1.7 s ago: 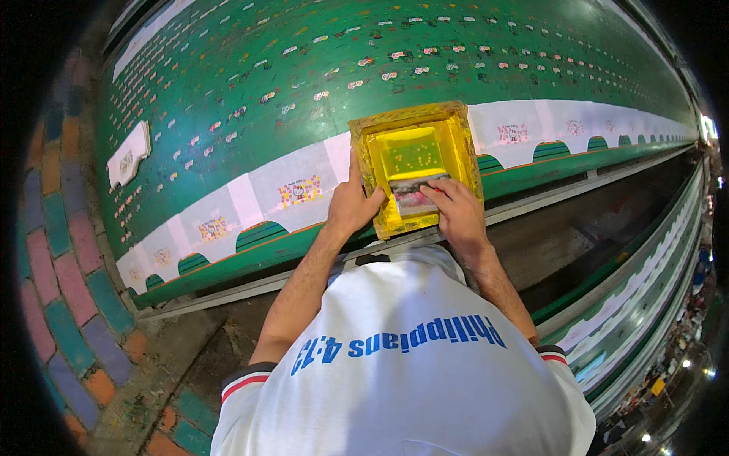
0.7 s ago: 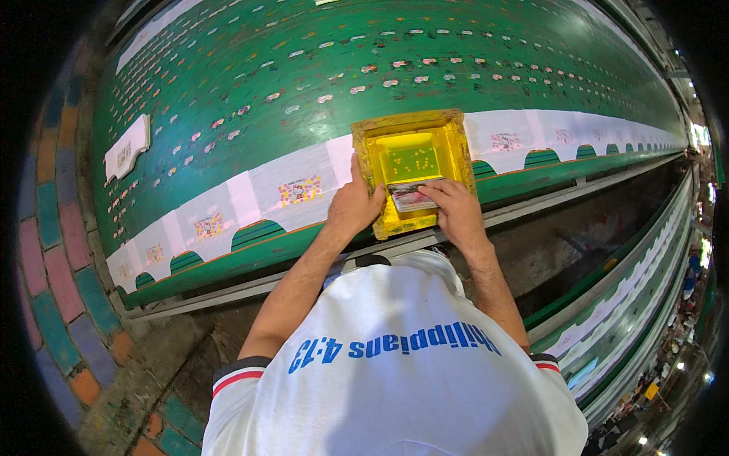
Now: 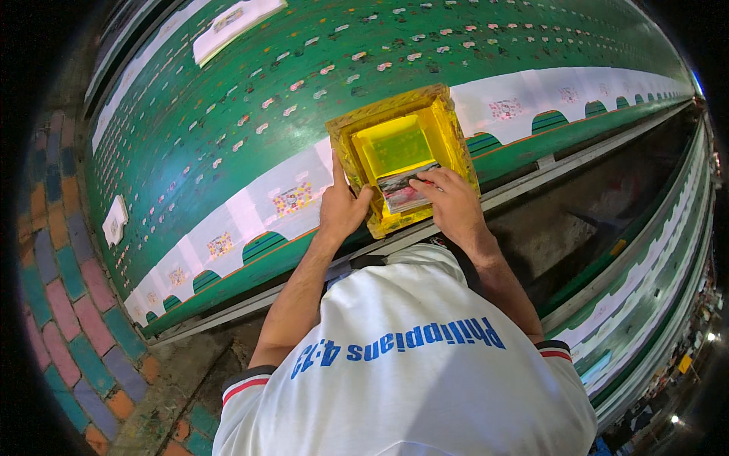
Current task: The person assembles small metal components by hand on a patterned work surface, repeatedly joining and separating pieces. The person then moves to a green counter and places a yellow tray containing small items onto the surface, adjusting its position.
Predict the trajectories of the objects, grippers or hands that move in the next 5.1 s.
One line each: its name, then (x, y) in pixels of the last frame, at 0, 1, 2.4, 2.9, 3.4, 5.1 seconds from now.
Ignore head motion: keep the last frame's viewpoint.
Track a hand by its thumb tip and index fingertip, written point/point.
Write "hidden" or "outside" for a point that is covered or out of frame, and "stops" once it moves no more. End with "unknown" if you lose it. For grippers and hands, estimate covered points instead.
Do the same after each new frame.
yellow screen printing frame: (402, 158) (411, 155) (410, 157) (410, 157) (410, 157) (424, 152)
small ink-stained squeegee: (409, 188) (406, 165) (415, 184) (416, 183) (415, 184) (433, 184)
right hand: (432, 200)/(414, 182) (425, 175)/(409, 159) (439, 188)/(418, 176) (444, 190)/(419, 175) (444, 191)/(418, 176) (460, 192)/(438, 177)

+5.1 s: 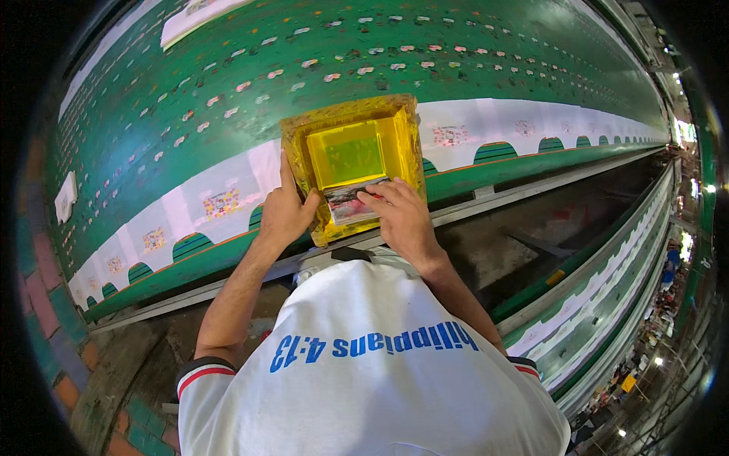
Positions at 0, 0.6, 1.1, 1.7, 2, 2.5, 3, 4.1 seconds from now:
yellow screen printing frame: (355, 168) (445, 144) (442, 143) (446, 144) (447, 144) (448, 145) (478, 137) (516, 133)
small ink-stained squeegee: (359, 202) (452, 174) (451, 171) (449, 152) (447, 122) (456, 169) (487, 160) (526, 157)
left hand: (313, 192)/(277, 152) (404, 162)/(375, 120) (398, 161)/(376, 120) (408, 161)/(379, 122) (413, 160)/(381, 122) (415, 161)/(383, 122) (442, 153)/(413, 112) (487, 145)/(468, 110)
right hand: (385, 211)/(365, 195) (466, 188)/(456, 170) (465, 183)/(454, 165) (465, 165)/(454, 149) (471, 129)/(451, 115) (480, 177)/(463, 161) (503, 173)/(492, 156) (535, 166)/(529, 152)

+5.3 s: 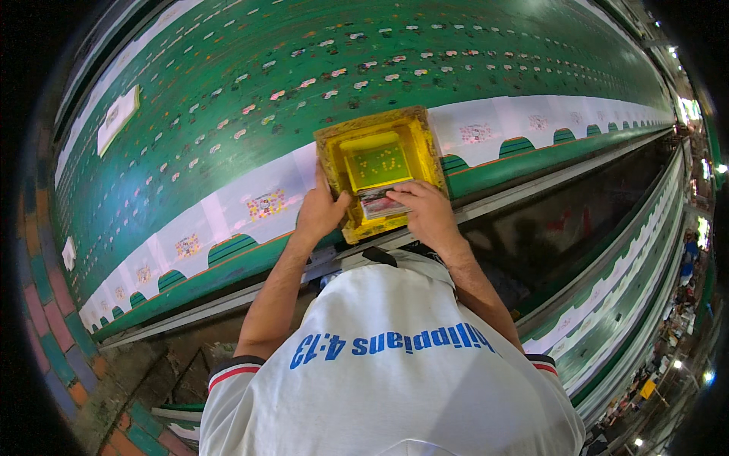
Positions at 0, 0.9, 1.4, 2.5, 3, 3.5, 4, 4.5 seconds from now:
yellow screen printing frame: (380, 172) (459, 146) (463, 147) (469, 147) (517, 133) (520, 134) (527, 134) (530, 135)
small ink-stained squeegee: (386, 201) (481, 172) (482, 171) (482, 169) (536, 155) (543, 154) (542, 146) (533, 119)
left hand: (345, 194)/(312, 159) (431, 162)/(404, 126) (434, 163)/(407, 127) (440, 163)/(411, 128) (495, 147)/(472, 110) (502, 145)/(482, 111) (509, 145)/(486, 113) (511, 146)/(486, 113)
right hand: (411, 209)/(391, 193) (492, 184)/(483, 168) (495, 182)/(485, 166) (499, 179)/(487, 164) (546, 165)/(539, 151) (551, 164)/(545, 150) (552, 154)/(544, 142) (550, 125)/(535, 114)

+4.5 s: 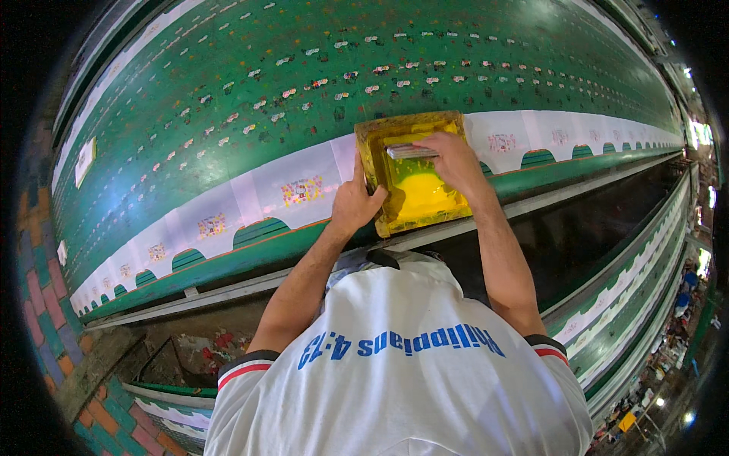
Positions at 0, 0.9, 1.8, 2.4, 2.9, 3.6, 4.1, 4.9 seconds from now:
yellow screen printing frame: (415, 172) (467, 158) (485, 153) (495, 155) (493, 154) (547, 145) stops
small ink-stained squeegee: (412, 152) (481, 182) (505, 178) (498, 135) (504, 175) (562, 165) (560, 164) (553, 124)
left hand: (381, 189)/(351, 151) (435, 175)/(407, 133) (459, 167)/(433, 131) (469, 167)/(443, 130) (466, 168)/(439, 132) (530, 155)/(510, 120) stops
right hand: (440, 158)/(417, 145) (498, 192)/(486, 176) (515, 188)/(507, 172) (517, 144)/(502, 131) (523, 183)/(509, 169) (571, 176)/(565, 161) (569, 174)/(562, 161) (562, 131)/(554, 120)

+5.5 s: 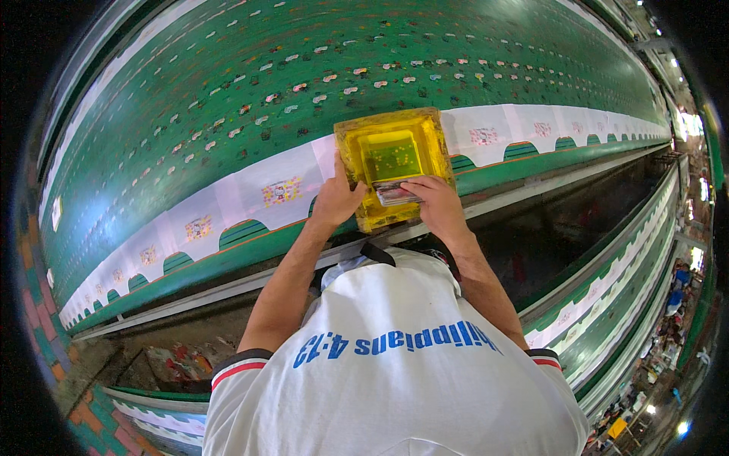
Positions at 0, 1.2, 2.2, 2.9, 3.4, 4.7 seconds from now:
yellow screen printing frame: (394, 168) (467, 148) (472, 148) stops
small ink-stained squeegee: (401, 192) (485, 172) (476, 137) (485, 176) (485, 121) (477, 122)
left hand: (362, 185)/(330, 150) (442, 161)/(417, 125) (445, 161)/(422, 125) (445, 149)/(422, 129) (448, 147)/(425, 130) (446, 152)/(426, 133)
right hand: (424, 201)/(405, 186) (496, 183)/(488, 168) (489, 143)/(478, 130) (498, 178)/(485, 170) (499, 128)/(487, 116) (494, 130)/(479, 118)

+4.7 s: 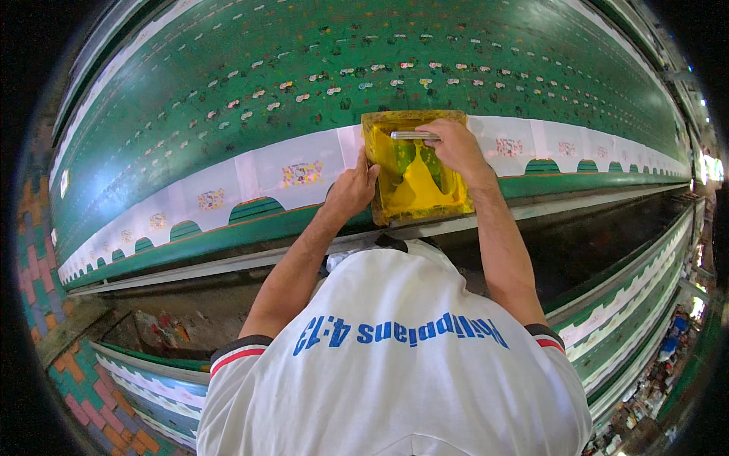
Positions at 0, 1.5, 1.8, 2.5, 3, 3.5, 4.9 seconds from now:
yellow screen printing frame: (418, 166) (491, 159) (495, 157) (501, 159) (502, 160) (512, 155) (553, 158)
small ink-stained squeegee: (417, 136) (510, 183) (509, 179) (507, 145) (512, 172) (524, 180) (563, 151)
left hand: (376, 168)/(361, 146) (465, 171)/(447, 131) (468, 168)/(452, 130) (473, 169)/(452, 129) (477, 167)/(453, 133) (484, 164)/(465, 125) (535, 164)/(520, 131)
right hand: (437, 145)/(420, 132) (519, 193)/(511, 179) (519, 189)/(511, 175) (519, 152)/(510, 139) (528, 179)/(516, 165) (536, 190)/(528, 176) (571, 160)/(565, 149)

